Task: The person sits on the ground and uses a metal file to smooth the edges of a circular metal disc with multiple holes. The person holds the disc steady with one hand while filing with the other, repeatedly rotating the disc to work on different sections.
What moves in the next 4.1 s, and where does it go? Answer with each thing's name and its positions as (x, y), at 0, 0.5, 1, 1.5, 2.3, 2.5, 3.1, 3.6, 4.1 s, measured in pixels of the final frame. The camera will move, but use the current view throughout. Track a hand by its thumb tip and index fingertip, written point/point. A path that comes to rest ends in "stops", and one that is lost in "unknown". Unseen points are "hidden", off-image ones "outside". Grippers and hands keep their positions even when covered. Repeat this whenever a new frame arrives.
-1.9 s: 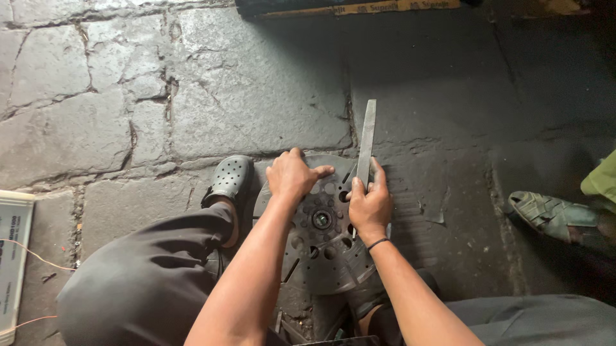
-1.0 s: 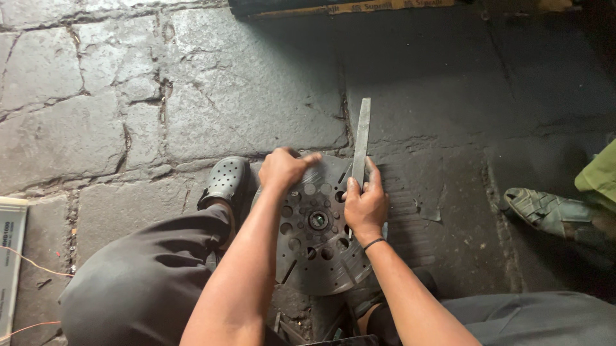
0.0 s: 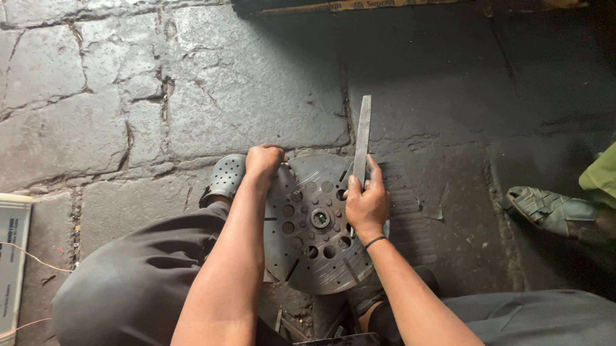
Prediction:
flat metal file: (361, 162) (359, 163) (358, 166) (356, 163) (308, 162) (308, 162) (317, 159) (319, 175) (315, 170)
left hand: (279, 154)/(284, 152) (315, 164)/(296, 158) (264, 160)/(262, 162) (287, 161)/(280, 159) (296, 163)/(280, 156) (294, 163)/(279, 159) (298, 158)/(286, 164) stops
right hand: (351, 178)/(368, 157) (351, 178)/(365, 157) (352, 178)/(366, 158) (350, 171)/(353, 161) (317, 184)/(314, 157) (311, 180)/(310, 152) (313, 161)/(317, 141) (324, 203)/(322, 173) (324, 201)/(319, 168)

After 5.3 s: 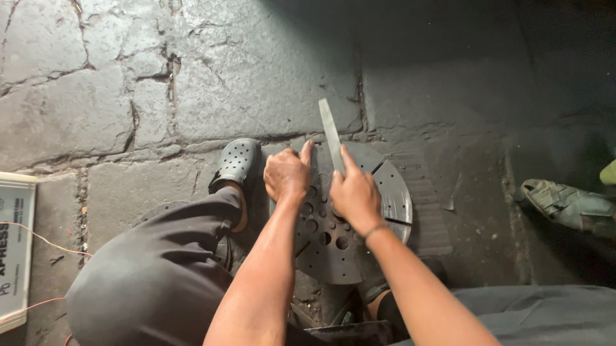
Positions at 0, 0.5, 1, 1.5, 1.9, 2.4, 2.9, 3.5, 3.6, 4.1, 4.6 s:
flat metal file: (338, 161) (331, 148) (329, 148) (340, 139) (347, 149) (352, 147) (360, 142) (365, 145) (368, 157) (375, 161) (376, 150)
right hand: (336, 176)/(345, 149) (337, 182)/(333, 145) (339, 183)/(333, 145) (342, 179)/(343, 138) (353, 190)/(349, 150) (356, 186)/(355, 146) (361, 178)/(361, 142) (366, 182)/(367, 142) (367, 200)/(370, 159) (368, 201)/(376, 164) (371, 189)/(377, 153)

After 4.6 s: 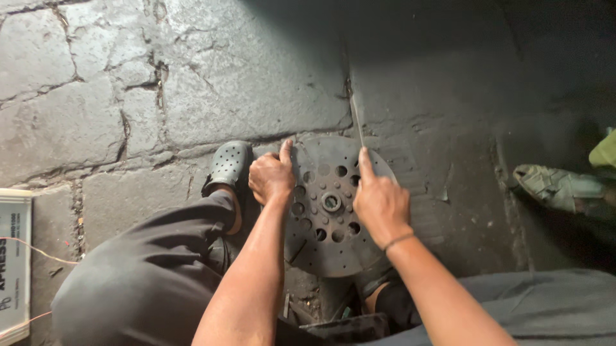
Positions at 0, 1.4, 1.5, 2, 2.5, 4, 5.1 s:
flat metal file: (363, 147) (362, 133) (362, 143) (353, 153) (350, 143) (373, 160) (363, 165)
right hand: (360, 185)/(364, 150) (355, 164)/(363, 130) (354, 177)/(363, 142) (351, 195)/(355, 155) (347, 183)/(353, 142) (363, 198)/(374, 162) (358, 205)/(366, 163)

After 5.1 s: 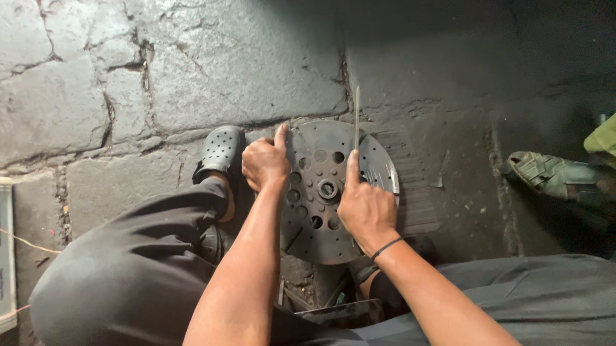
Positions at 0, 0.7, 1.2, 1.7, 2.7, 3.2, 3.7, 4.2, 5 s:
flat metal file: (356, 150) (358, 137) (403, 152) (399, 169) (412, 177) (398, 162) (404, 176) (393, 154) (399, 156)
left hand: (286, 124)/(274, 140) (283, 122)/(273, 140) (295, 116)/(280, 132) (305, 108)/(285, 125) (327, 113)/(301, 126) (326, 112)/(299, 124) (325, 116)/(300, 127) (324, 116)/(298, 129) (322, 113)/(296, 124)
right hand: (351, 191)/(360, 149) (352, 174)/(361, 137) (409, 158)/(404, 155) (412, 180)/(414, 197) (434, 214)/(418, 180) (418, 192)/(406, 164) (433, 201)/(409, 173) (410, 178)/(398, 156) (427, 177)/(400, 157)

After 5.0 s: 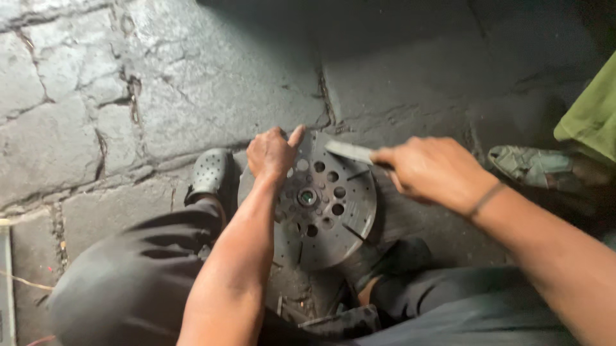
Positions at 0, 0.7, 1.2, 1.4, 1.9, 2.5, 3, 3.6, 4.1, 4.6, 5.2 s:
flat metal file: (372, 157) (374, 167) (364, 165) (376, 172) (364, 158) (376, 165) (361, 152) (381, 171) (394, 167) (386, 150) (388, 153)
left hand: (303, 128)/(281, 141) (301, 129)/(280, 143) (302, 130)/(281, 142) (301, 129)/(281, 142) (300, 130)/(280, 143) (302, 132)/(280, 145) (303, 131)/(282, 143) (299, 129)/(277, 142) (287, 130)/(270, 139) (293, 105)/(297, 118) (314, 116)/(316, 122)
right hand: (397, 172)/(374, 158) (403, 186)/(377, 166) (374, 183)/(367, 164) (395, 193)/(379, 171) (378, 178)/(369, 158) (394, 188)/(379, 163) (373, 169)/(364, 150) (400, 192)/(388, 172) (421, 188)/(414, 162) (414, 180)/(422, 156) (416, 179)/(423, 157)

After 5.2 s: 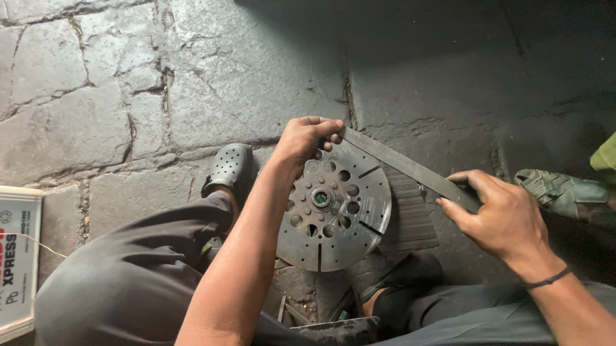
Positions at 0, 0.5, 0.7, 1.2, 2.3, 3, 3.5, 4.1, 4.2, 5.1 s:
round metal disc with holes: (321, 199) (321, 199) (321, 199) (321, 199) (329, 176) (332, 197) (327, 195) (327, 195) (327, 191) (331, 197)
flat metal file: (414, 170) (424, 160) (426, 157) (417, 158) (404, 141) (445, 126) (469, 128) (476, 127) (475, 133) (460, 127)
left hand: (339, 123)/(340, 128) (323, 117)/(326, 133) (297, 108)/(279, 95) (335, 130)/(330, 89) (350, 166)/(346, 150) (351, 174)/(334, 145) (336, 169)/(331, 145) (317, 150)/(288, 137) (315, 146)/(278, 143) (317, 146)/(282, 156)
right hand: (442, 202)/(453, 180) (447, 197)/(464, 171) (446, 192)/(463, 169) (438, 194)/(453, 169) (400, 111)/(385, 116) (383, 163)/(380, 152) (391, 167)/(390, 162) (399, 161)/(400, 154) (395, 164)/(396, 157) (387, 162)/(388, 156)

